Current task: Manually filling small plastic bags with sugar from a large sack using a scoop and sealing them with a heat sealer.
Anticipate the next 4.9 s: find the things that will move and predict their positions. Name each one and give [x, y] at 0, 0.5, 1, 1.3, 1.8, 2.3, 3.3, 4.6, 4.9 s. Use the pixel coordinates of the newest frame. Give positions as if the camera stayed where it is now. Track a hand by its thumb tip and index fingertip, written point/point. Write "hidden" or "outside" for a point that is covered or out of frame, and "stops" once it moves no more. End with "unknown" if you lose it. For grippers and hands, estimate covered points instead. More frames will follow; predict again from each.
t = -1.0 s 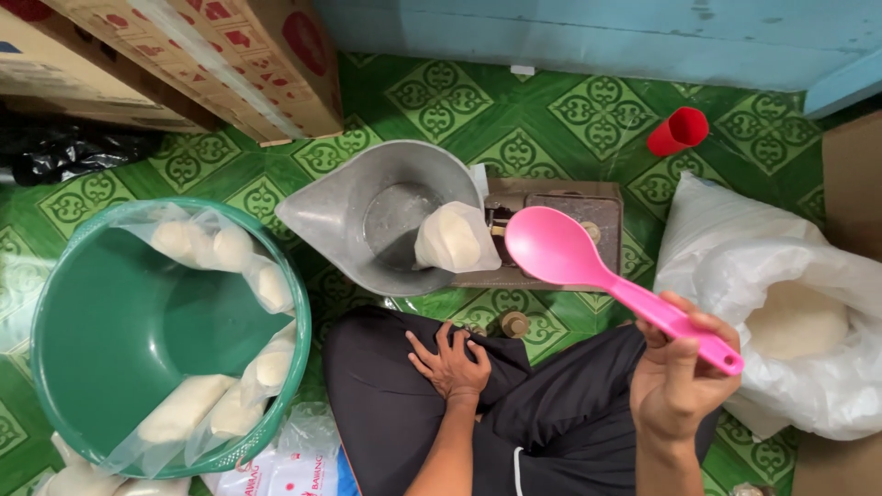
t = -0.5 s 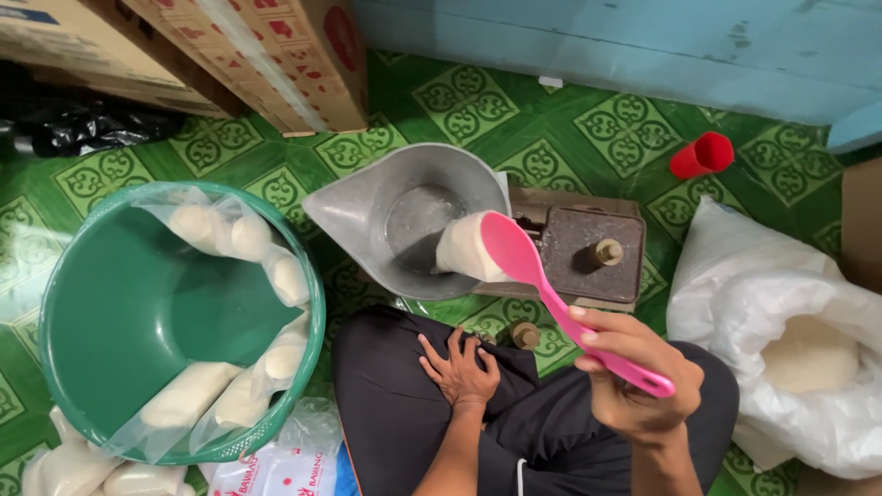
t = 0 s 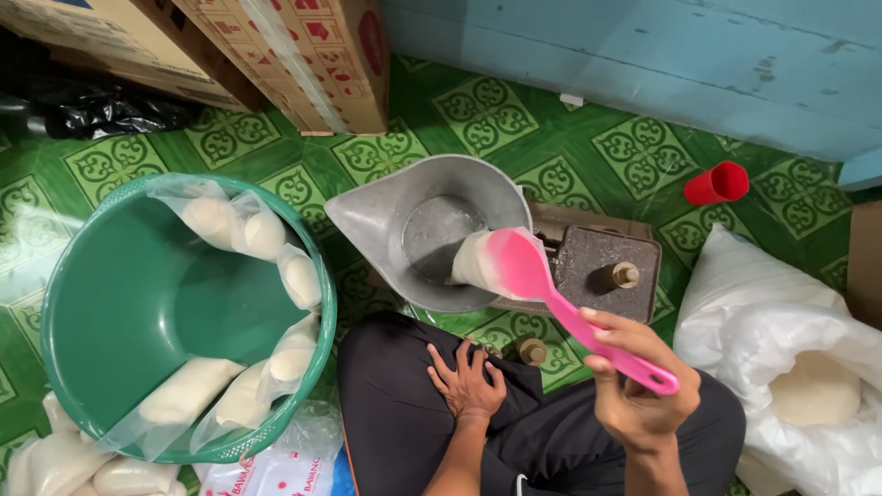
pink plastic scoop: [557, 302] [594, 311] [631, 320] [637, 319] [639, 318] [655, 319] outside [691, 343] [663, 336]
left hand: [490, 369]/[484, 357] [490, 369]/[485, 356] [490, 367]/[484, 355] [491, 368]/[484, 354] [489, 368]/[484, 356] [491, 368]/[486, 356] [468, 360]/[467, 367] [486, 373]/[482, 363] [485, 375]/[480, 363]
right hand: [586, 350]/[600, 336] [641, 373]/[671, 366] [703, 399]/[730, 384] [714, 399]/[735, 379] [717, 399]/[741, 379] [745, 405]/[763, 376] outside [775, 444]/[806, 422] [743, 430]/[771, 407]

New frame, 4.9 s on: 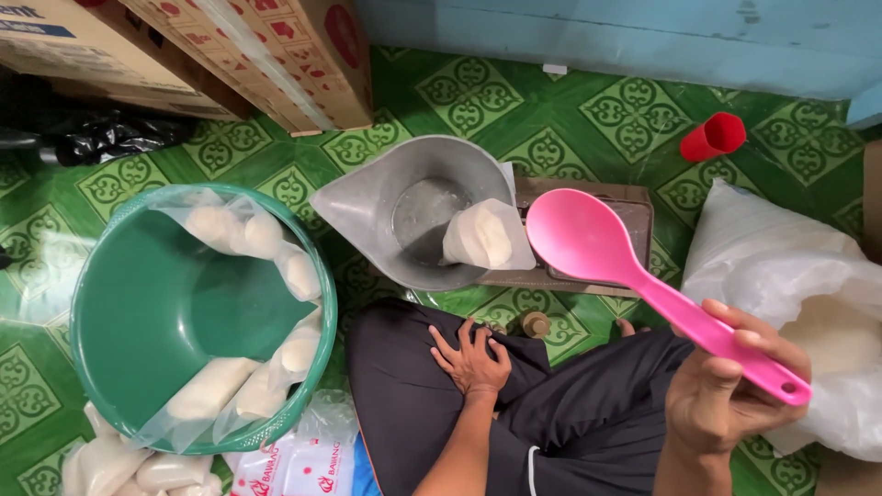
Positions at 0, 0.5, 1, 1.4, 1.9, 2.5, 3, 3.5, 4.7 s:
pink plastic scoop: [642, 281] [637, 279] [643, 282] [550, 285] [538, 270] [589, 279] [604, 279] [605, 279] [775, 316]
right hand: [722, 363]/[751, 339] [719, 360]/[744, 332] [724, 359]/[746, 335] [581, 338]/[595, 326] [572, 314]/[586, 300] [644, 344]/[672, 333] [664, 345]/[695, 336] [667, 348]/[698, 336] outside

